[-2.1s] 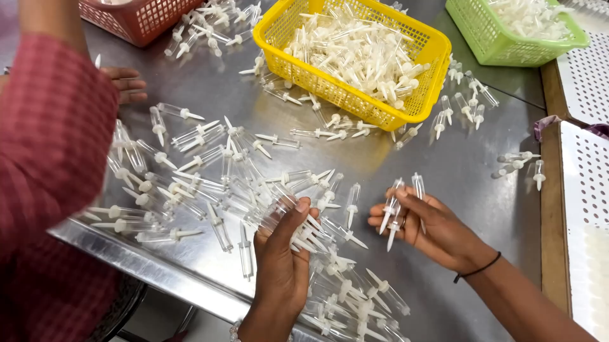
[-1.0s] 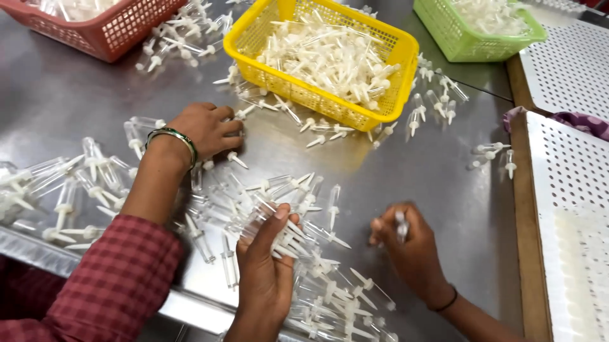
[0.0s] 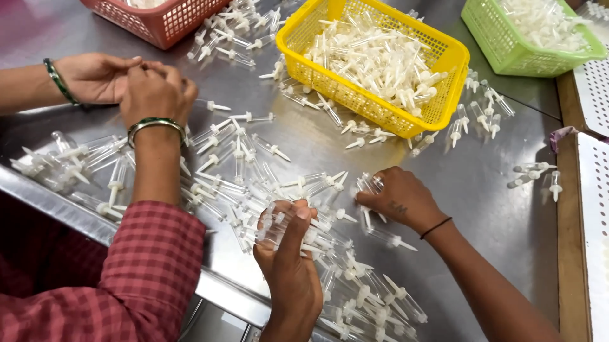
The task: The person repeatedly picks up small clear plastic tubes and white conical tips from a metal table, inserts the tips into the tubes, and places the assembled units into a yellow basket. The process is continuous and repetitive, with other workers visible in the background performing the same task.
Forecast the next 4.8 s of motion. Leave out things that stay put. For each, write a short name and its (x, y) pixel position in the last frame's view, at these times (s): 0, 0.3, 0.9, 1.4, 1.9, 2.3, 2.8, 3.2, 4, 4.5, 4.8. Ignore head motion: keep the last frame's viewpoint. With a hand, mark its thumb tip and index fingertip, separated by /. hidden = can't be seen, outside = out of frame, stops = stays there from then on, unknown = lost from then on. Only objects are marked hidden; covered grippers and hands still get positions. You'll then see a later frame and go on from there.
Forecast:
bunch of clear tubes with white tips: (284, 226) (285, 227) (280, 227) (280, 229) (275, 227) (282, 228) (340, 236) (334, 230) (342, 239) (337, 225) (332, 225)
bunch of clear tubes with white tips: (369, 190) (412, 184) (426, 238) (430, 287) (403, 283) (343, 206) (399, 212) (385, 211) (383, 210) (374, 212) (370, 213)
left hand: (302, 215)/(293, 207) (306, 215)/(294, 207) (304, 215)/(292, 208) (301, 215)/(289, 207) (299, 213)/(285, 205) (307, 215)/(294, 207) (361, 237)/(356, 217) (350, 228)/(352, 214) (334, 222)/(353, 223) (353, 240)/(349, 210) (348, 239)/(344, 211)
right hand: (357, 199)/(376, 194) (405, 184)/(413, 196) (412, 246)/(413, 230) (419, 296)/(414, 270) (400, 295)/(391, 275) (341, 217)/(338, 195) (388, 218)/(375, 197) (368, 214)/(355, 200) (364, 218)/(358, 199) (356, 236)/(348, 204) (350, 235)/(344, 204)

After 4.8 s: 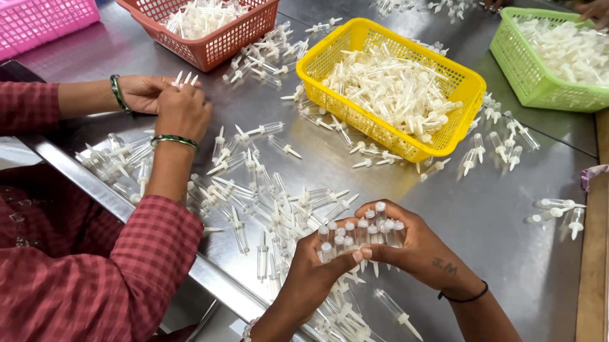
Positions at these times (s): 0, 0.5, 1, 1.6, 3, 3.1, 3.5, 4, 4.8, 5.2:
bunch of clear tubes with white tips: (344, 239) (363, 218) (403, 97) hidden hidden hidden hidden hidden hidden hidden
bunch of clear tubes with white tips: (383, 231) (397, 215) (423, 100) hidden hidden hidden hidden hidden hidden hidden
bunch of clear tubes with white tips: hidden hidden hidden hidden (307, 195) (310, 182) (323, 173) (335, 171) (343, 192) (331, 194)
bunch of clear tubes with white tips: hidden hidden hidden hidden (355, 193) (345, 197) (370, 194) (374, 192) (376, 219) (385, 211)
left hand: (359, 254)/(357, 227) (379, 227)/(378, 211) (410, 116)/(387, 77) (229, 123)/(229, 125) (305, 201)/(312, 193) (303, 184)/(312, 177) (318, 184)/(317, 179) (344, 167)/(337, 157) (342, 189)/(352, 187) (323, 186)/(338, 182)
right hand: (360, 251)/(357, 220) (383, 222)/(373, 191) (432, 114)/(440, 100) (414, 278)/(413, 270) (351, 198)/(346, 176) (345, 207)/(337, 187) (365, 208)/(368, 191) (355, 186)/(353, 177) (378, 229)/(364, 216) (371, 215)/(371, 210)

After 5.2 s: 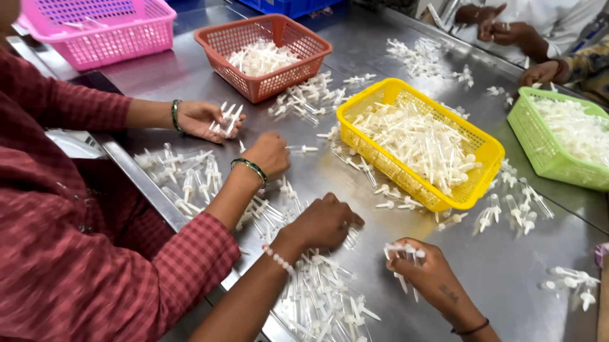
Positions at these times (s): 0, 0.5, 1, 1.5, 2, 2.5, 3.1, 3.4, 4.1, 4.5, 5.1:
bunch of clear tubes with white tips: (351, 234) (355, 214) (348, 201) (364, 222) (316, 174) (294, 164) (295, 162) (300, 162) (299, 154) (289, 157) (284, 152)
bunch of clear tubes with white tips: (403, 258) (366, 271) (370, 272) (394, 253) (359, 238) (349, 207) (349, 224) (321, 201) (338, 209) (306, 212) (338, 212)
left hand: (344, 225)/(359, 223) (351, 220)/(348, 215) (360, 200)/(365, 192) (384, 240)/(370, 233) (325, 158)/(330, 159) (306, 151)/(304, 153) (311, 152)/(310, 157) (314, 156)/(315, 158) (314, 149)/(315, 154) (307, 151)/(306, 154) (299, 146)/(299, 150)
right hand: (390, 260)/(389, 255) (356, 282)/(356, 271) (355, 284)/(363, 276) (379, 260)/(383, 242) (358, 248)/(366, 230) (349, 216)/(360, 196) (352, 232)/(345, 218) (323, 207)/(317, 184) (328, 224)/(333, 203) (300, 233)/(309, 208) (291, 261)/(302, 237)

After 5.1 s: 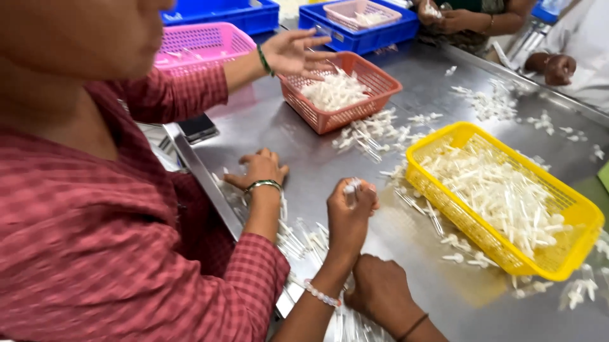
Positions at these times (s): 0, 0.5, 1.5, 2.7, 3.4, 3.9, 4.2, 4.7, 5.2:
bunch of clear tubes with white tips: (355, 190) (372, 200) (429, 265) (425, 276) (423, 277) (424, 276) (427, 278) (426, 267) (482, 167)
bunch of clear tubes with white tips: (400, 254) (432, 258) (492, 290) (460, 276) (459, 276) (461, 275) (464, 277) (454, 271) (502, 171)
left hand: (371, 186)/(370, 189) (383, 195)/(381, 199) (462, 306)/(451, 263) (438, 257)/(437, 273) (439, 256)/(438, 272) (439, 261)/(438, 268) (438, 259)/(438, 270) (442, 260)/(435, 262) (497, 165)/(473, 133)
right hand: (348, 298)/(359, 275) (409, 267)/(425, 245) (453, 307)/(480, 266) (442, 270)/(441, 257) (453, 255)/(435, 251) (458, 253)/(436, 252) (462, 252)/(434, 254) (435, 276)/(434, 247) (485, 179)/(515, 151)

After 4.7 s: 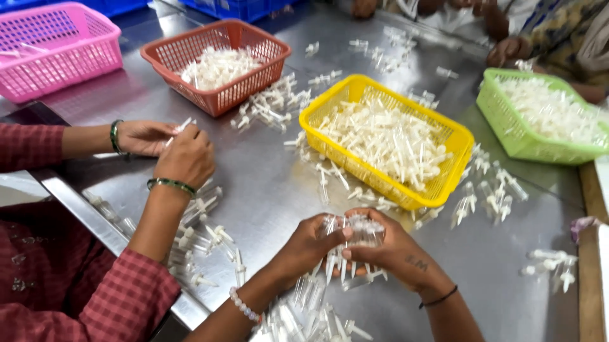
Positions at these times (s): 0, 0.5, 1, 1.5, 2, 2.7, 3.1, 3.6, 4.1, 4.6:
yellow plastic basket: (386, 142) (386, 142) (386, 142) (385, 135) (387, 119) (354, 128) (368, 139) stops
bunch of clear tubes with white tips: (339, 242) (383, 123) hidden hidden hidden hidden hidden hidden hidden hidden
bunch of clear tubes with white tips: (365, 239) (400, 124) hidden hidden hidden hidden hidden hidden hidden hidden
bunch of clear tubes with white tips: hidden hidden hidden hidden hidden hidden hidden (386, 251) (351, 210) (361, 233)
bunch of clear tubes with white tips: hidden hidden hidden hidden hidden hidden hidden (415, 264) (382, 250) hidden
left hand: (351, 232)/(349, 233) (394, 119)/(370, 88) (384, 143)/(368, 109) (322, 131)/(274, 117) (292, 114)/(298, 128) (299, 130)/(303, 139) (259, 133)/(266, 140) (384, 230)/(395, 236) (338, 191)/(356, 199) (376, 230)/(377, 228)
right hand: (346, 252)/(345, 219) (386, 135)/(411, 100) (396, 150)/(414, 117) (493, 200)/(499, 182) unknown

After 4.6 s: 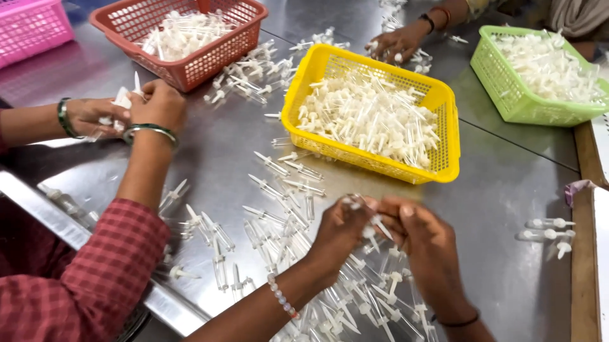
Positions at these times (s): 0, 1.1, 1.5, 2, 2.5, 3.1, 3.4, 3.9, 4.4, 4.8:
bunch of clear tubes with white tips: (364, 215) (361, 218) (351, 195) (413, 248) (395, 264) (374, 223) (380, 226) (370, 214) (362, 212) (362, 211)
bunch of clear tubes with white tips: hidden (386, 182) (389, 196) (460, 237) (438, 258) (446, 253) (414, 253) (438, 228) (422, 246) (421, 249)
left hand: (380, 211)/(380, 209) (357, 230)/(360, 215) (357, 181)/(363, 187) (403, 252)/(407, 234) (381, 265)/(394, 258) (396, 229)/(383, 220) (394, 223)/(389, 217) (389, 214)/(389, 200) (384, 211)/(376, 204) (376, 207)/(381, 198)
right hand: (402, 210)/(390, 202) (368, 177)/(376, 183) (379, 198)/(386, 194) (439, 234)/(448, 239) (433, 270)/(419, 258) (428, 250)/(435, 245) (396, 252)/(403, 241) (421, 217)/(412, 209) (398, 247)/(401, 235) (400, 245)/(399, 235)

